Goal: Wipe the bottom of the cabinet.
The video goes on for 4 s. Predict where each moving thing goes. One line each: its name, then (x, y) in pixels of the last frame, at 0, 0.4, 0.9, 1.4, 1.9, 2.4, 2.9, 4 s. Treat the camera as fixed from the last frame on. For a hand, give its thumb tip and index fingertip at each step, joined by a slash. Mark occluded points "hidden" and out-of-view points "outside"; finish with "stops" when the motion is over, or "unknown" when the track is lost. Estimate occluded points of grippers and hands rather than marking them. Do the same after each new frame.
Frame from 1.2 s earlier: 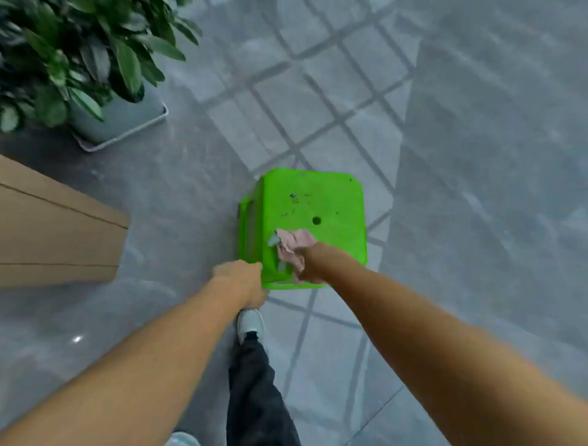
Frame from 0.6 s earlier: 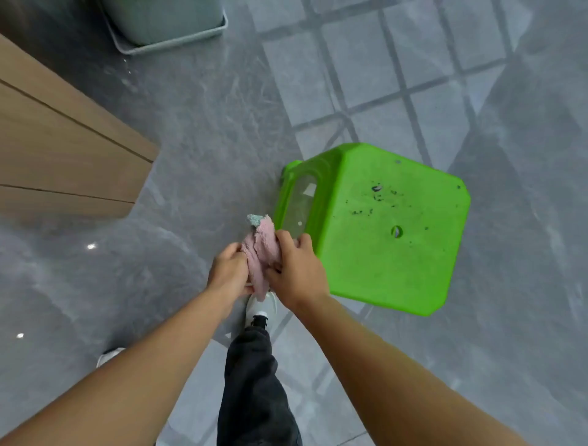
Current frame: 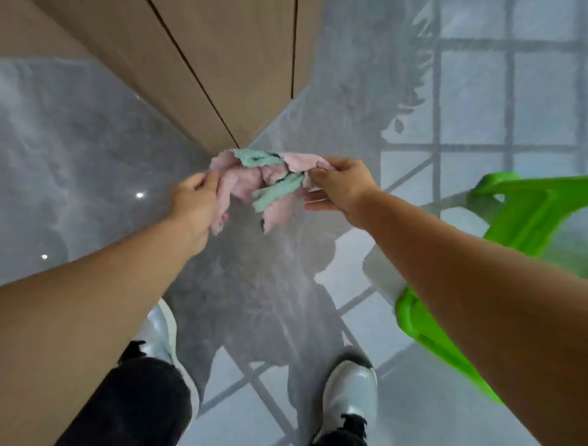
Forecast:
pink and green rag: (268, 179) (246, 166) (303, 104) (261, 154) (244, 162) (193, 187) (58, 78) (4, 76)
left hand: (218, 172)/(224, 189) (176, 171)/(163, 171) (206, 209)/(157, 202) (207, 209)/(159, 202) (206, 208)/(159, 200) (99, 208)/(67, 205) (110, 212)/(74, 206) (109, 217)/(70, 211)
right hand: (311, 176)/(304, 172) (271, 155)/(273, 136) (300, 134)/(299, 104) (270, 184)/(256, 154) (220, 220)/(227, 171) (164, 245)/(177, 191) (27, 126)/(31, 85) outside

